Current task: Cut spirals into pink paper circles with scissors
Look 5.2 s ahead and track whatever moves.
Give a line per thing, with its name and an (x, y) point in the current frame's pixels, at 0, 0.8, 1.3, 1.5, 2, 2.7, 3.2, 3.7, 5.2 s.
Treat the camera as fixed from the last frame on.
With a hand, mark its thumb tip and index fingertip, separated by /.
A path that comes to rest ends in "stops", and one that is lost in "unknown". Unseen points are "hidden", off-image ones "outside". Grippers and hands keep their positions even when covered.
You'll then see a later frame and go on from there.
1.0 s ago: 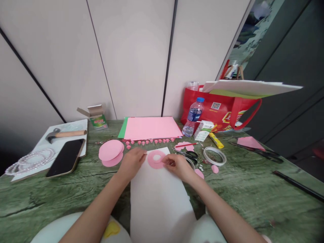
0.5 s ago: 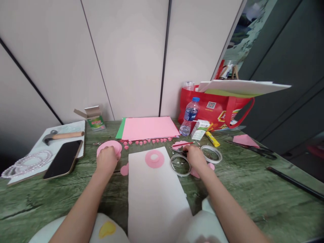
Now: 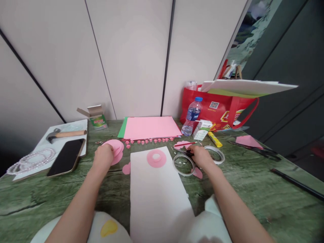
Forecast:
pink paper circle: (113, 148) (135, 138) (136, 139) (136, 140) (136, 140) (140, 137) (141, 137) (145, 142) (147, 143)
small black-handled scissors: (188, 153) (190, 157) (196, 136) (192, 139) (180, 149) (164, 151) (160, 166) (162, 164) (165, 164)
left hand: (114, 150)/(114, 152) (132, 143)/(130, 142) (139, 146)/(137, 143) (139, 146)/(137, 144) (139, 147)/(139, 145) (142, 145)/(142, 145) (148, 147)/(148, 149) (154, 152)/(152, 160) (155, 155)/(153, 166)
right hand: (194, 156)/(188, 150) (195, 156)/(191, 155) (198, 142)/(194, 138) (193, 144)/(190, 143) (185, 155)/(179, 146) (169, 159)/(164, 147) (154, 173)/(153, 164) (154, 170)/(155, 165) (155, 168)/(160, 162)

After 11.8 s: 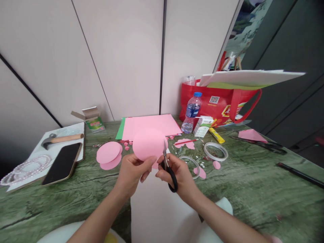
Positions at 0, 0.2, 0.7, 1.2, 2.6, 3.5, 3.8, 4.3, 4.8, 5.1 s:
left hand: (155, 158)/(149, 170) (155, 157)/(148, 169) (152, 154)/(151, 164) (154, 156)/(151, 169) (152, 154)/(146, 167) (155, 158)/(152, 169) (155, 157)/(152, 170) (153, 156)/(148, 167) (150, 152)/(148, 162) (151, 153)/(151, 168)
right hand: (156, 173)/(161, 165) (156, 173)/(160, 166) (156, 173)/(160, 168) (153, 177)/(158, 168) (156, 173)/(160, 169) (155, 174)/(160, 165) (155, 173)/(160, 165) (156, 173)/(160, 166) (156, 173)/(160, 169) (152, 179)/(158, 171)

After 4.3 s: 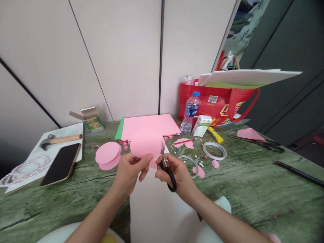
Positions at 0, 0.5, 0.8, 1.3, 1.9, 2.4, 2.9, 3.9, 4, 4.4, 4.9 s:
pink paper circle: (147, 144) (146, 141) (142, 143) (146, 147) (146, 144) (143, 147) (147, 148) (146, 144) (145, 145) (138, 140) (140, 146)
small black-handled scissors: (166, 168) (165, 168) (163, 171) (164, 169) (165, 168) (162, 171) (164, 169) (161, 168) (160, 167) (155, 160) (157, 163)
left hand: (151, 155)/(147, 167) (149, 152)/(147, 162) (150, 153)/(150, 168) (155, 159)/(150, 171) (153, 157)/(149, 167) (152, 155)/(148, 170) (153, 158)/(147, 171) (150, 153)/(148, 163) (150, 153)/(147, 164) (144, 151)/(142, 163) (147, 153)/(148, 167)
right hand: (155, 172)/(159, 166) (154, 173)/(159, 168) (151, 179)/(157, 171) (153, 175)/(158, 157) (154, 173)/(160, 161) (152, 177)/(158, 162) (152, 176)/(158, 162) (149, 174)/(156, 166) (148, 174)/(155, 164) (142, 165)/(151, 152) (146, 169)/(154, 156)

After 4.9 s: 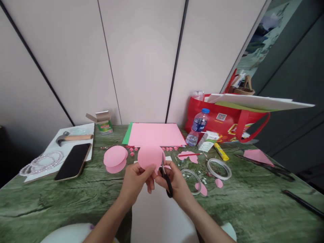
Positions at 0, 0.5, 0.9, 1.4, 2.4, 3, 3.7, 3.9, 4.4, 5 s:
small black-handled scissors: (165, 175) (163, 177) (163, 177) (162, 178) (162, 180) (161, 181) (160, 183) stops
left hand: (157, 165)/(156, 177) (154, 168)/(153, 178) (152, 167)/(151, 175) (151, 166)/(151, 171) (152, 169)/(149, 176) (151, 166)/(149, 173) (154, 171)/(150, 180) (154, 171)/(149, 179) (152, 169)/(147, 178) (149, 167)/(149, 174)
right hand: (154, 180)/(162, 167) (154, 180)/(161, 170) (154, 180)/(161, 170) (152, 182)/(159, 172) (151, 186)/(158, 171) (152, 184)/(158, 171) (149, 190)/(157, 170) (149, 189)/(157, 171) (150, 186)/(157, 171) (149, 189)/(156, 172)

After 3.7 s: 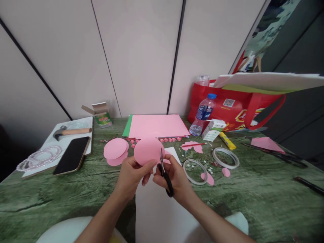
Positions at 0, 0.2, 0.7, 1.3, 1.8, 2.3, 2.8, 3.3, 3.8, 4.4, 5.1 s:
left hand: (156, 161)/(152, 170) (156, 161)/(151, 170) (154, 159)/(148, 169) (151, 156)/(150, 165) (154, 159)/(149, 170) (153, 159)/(150, 169) (152, 158)/(149, 167) stops
right hand: (151, 182)/(160, 161) (151, 181)/(160, 161) (152, 177)/(160, 161) (151, 180)/(158, 162) (153, 176)/(160, 161) (153, 176)/(160, 161) (155, 175)/(160, 160) (153, 176)/(159, 162) stops

